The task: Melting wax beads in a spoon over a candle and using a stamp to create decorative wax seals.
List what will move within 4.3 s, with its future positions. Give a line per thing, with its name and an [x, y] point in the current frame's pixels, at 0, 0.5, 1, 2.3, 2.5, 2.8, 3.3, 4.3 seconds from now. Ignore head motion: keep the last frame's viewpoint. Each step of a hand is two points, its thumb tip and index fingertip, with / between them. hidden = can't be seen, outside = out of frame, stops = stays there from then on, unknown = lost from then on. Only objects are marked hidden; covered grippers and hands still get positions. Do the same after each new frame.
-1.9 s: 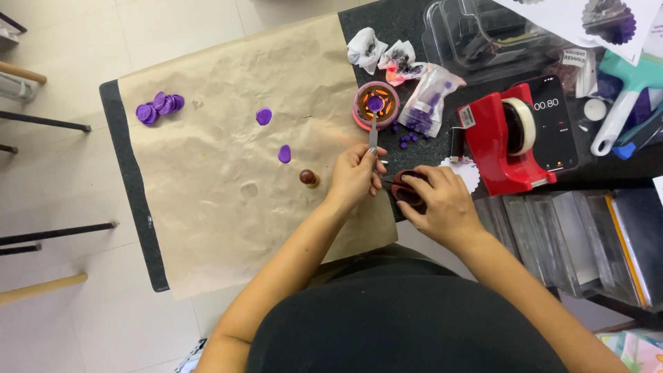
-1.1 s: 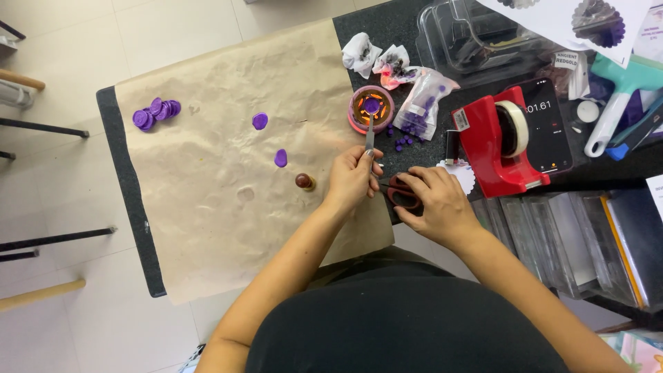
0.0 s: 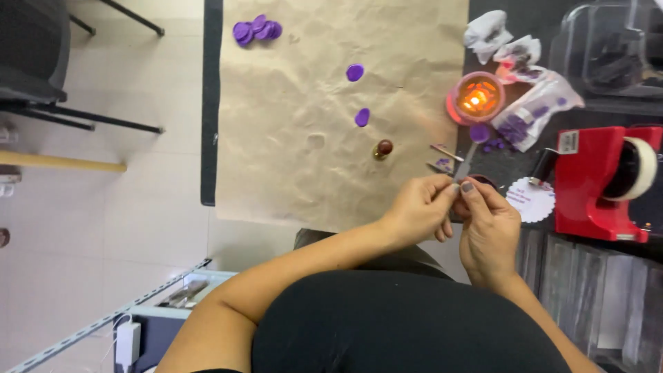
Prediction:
metal wax melting spoon: [470, 153] [376, 182] [322, 173] [323, 172] [319, 171] [316, 172] [315, 171] [308, 170]
left hand: [454, 187]/[463, 201] [349, 233]/[360, 219] [295, 177]/[292, 142] [307, 229]/[309, 192] [314, 230]/[313, 185] [311, 229]/[306, 180] [312, 229]/[308, 179] [319, 230]/[313, 177]
right hand: [466, 187]/[463, 181] [378, 197]/[375, 200] [332, 183]/[327, 191] [333, 184]/[332, 184] [330, 183]/[329, 184] [327, 184]/[326, 185] [325, 184]/[325, 185] [319, 181]/[318, 185]

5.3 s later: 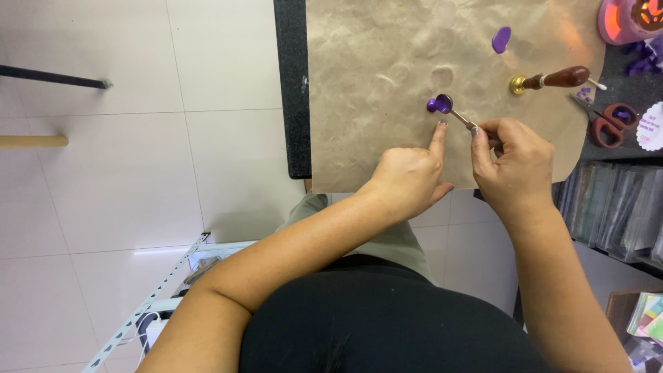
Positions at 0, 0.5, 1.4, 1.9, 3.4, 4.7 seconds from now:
metal wax melting spoon: [458, 115] [459, 115] [451, 119] [447, 120] [446, 123] [458, 125]
left hand: [452, 188]/[440, 125] [452, 187]/[440, 124] [452, 187]/[439, 124] [445, 186]/[441, 127] [354, 112]/[344, 97] [358, 118]/[349, 92]
right hand: [481, 131]/[478, 136] [479, 130]/[478, 136] [473, 132]/[471, 138] [466, 136]/[468, 136] [464, 139]/[463, 139] [468, 142]/[468, 139]

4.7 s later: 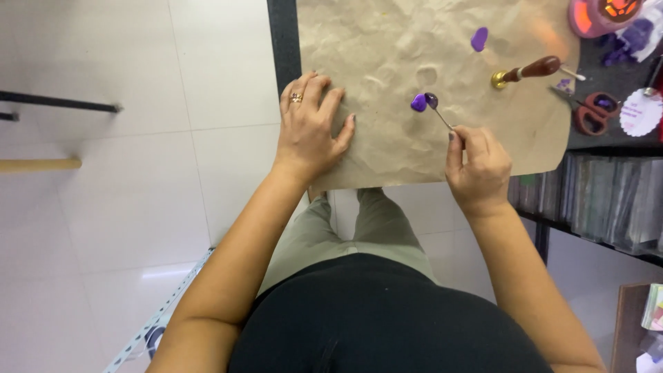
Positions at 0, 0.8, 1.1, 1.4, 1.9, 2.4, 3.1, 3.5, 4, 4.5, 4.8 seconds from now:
metal wax melting spoon: [442, 117] [450, 109] [447, 112] [447, 116] [660, 42] [604, 30] [617, 37] stops
oval purple wax blob: [480, 39] [480, 39] [480, 39] [480, 39] [480, 39] [480, 39] [480, 39] [480, 39] [480, 39] [468, 48] [468, 46]
left hand: [351, 117]/[341, 93] [350, 117]/[341, 93] [351, 117]/[341, 94] [350, 114]/[343, 92] [358, 111]/[351, 90] [353, 116]/[347, 93] [355, 115]/[349, 93] [355, 111]/[351, 92] [353, 114]/[345, 95] [430, 68]/[429, 51] [462, 50]/[458, 24]
right hand: [455, 134]/[455, 131] [468, 127]/[465, 126] [466, 127]/[461, 127] [465, 131]/[457, 129] [660, 60]/outside [596, 52]/[606, 41] [637, 57]/outside [648, 78]/[647, 67] [502, 46]/[501, 34] [466, 59]/[470, 42] [469, 56]/[478, 40]

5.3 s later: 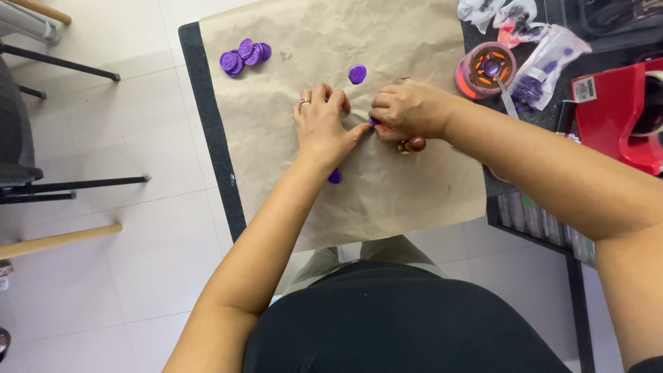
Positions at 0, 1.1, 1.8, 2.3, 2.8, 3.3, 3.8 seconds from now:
red-handled scissors: [495, 172] [495, 172] [495, 172] [495, 172] [504, 165] [443, 196] [437, 196]
wood-handled brass seal stamp: [411, 145] [411, 145] [417, 41] stops
oval purple wax blob: [374, 121] [459, 110] [456, 174] [422, 173] [422, 162] [422, 163] [416, 169]
left hand: [365, 130]/[344, 114] [408, 169]/[420, 126] [430, 57]/[418, 11] [417, 181]/[416, 163] [422, 164]/[417, 158] [420, 162]/[417, 158] [413, 167]/[411, 161]
right hand: [376, 127]/[385, 117] [473, 108]/[462, 111] [470, 179]/[462, 173] [496, 172]/[486, 163] [519, 176]/[512, 165] [443, 200]/[431, 194] [431, 203]/[427, 196]

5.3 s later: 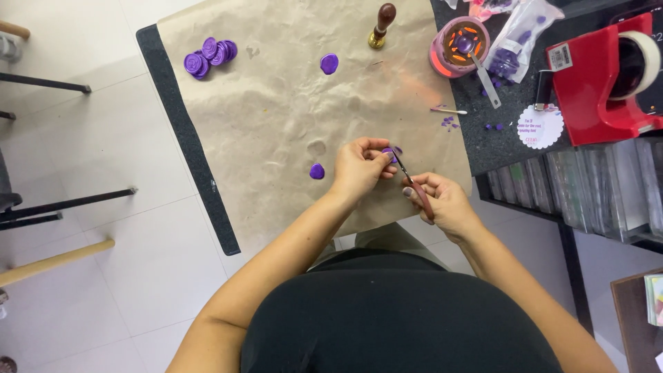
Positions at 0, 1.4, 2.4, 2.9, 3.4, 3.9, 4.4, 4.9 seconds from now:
red-handled scissors: [412, 184] [409, 188] [444, 147] [449, 147] stops
left hand: [388, 154]/[386, 146] [384, 157]/[380, 152] [389, 164]/[389, 146] [383, 161]/[387, 160] [374, 168]/[383, 170] [381, 139]/[388, 134] [465, 50]/[482, 58] [459, 37]/[472, 46]
right hand: [404, 190]/[404, 184] [402, 192]/[400, 189] [446, 158]/[451, 149] [406, 152]/[410, 150] [473, 50]/[481, 49] [420, 152]/[415, 145] [437, 158]/[437, 150] [502, 136]/[502, 127]

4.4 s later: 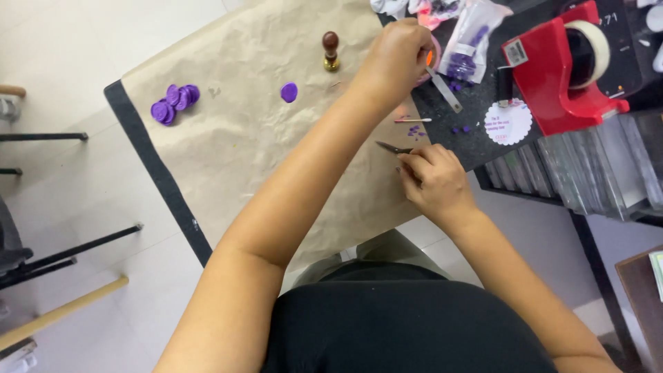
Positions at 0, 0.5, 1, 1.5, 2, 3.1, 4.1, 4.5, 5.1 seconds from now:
cotton swab stick: [412, 120] [412, 120] [412, 120] [412, 120] [408, 121] [416, 29] [427, 41] [431, 52] [396, 123]
left hand: [413, 60]/[431, 65] [405, 47]/[420, 54] [397, 55]/[405, 61] [319, 167]/[322, 170] [375, 210]/[378, 196] [375, 210]/[371, 199] [374, 211]/[371, 198] [373, 211]/[370, 198] [356, 220]/[355, 216]
right hand: [404, 168]/[403, 159] [463, 138]/[462, 129] [495, 102]/[492, 94] [449, 117]/[447, 116] [426, 128]/[425, 127] [438, 15]/[424, 10] [455, 30]/[439, 30] [457, 48]/[445, 45] [410, 128]/[409, 124]

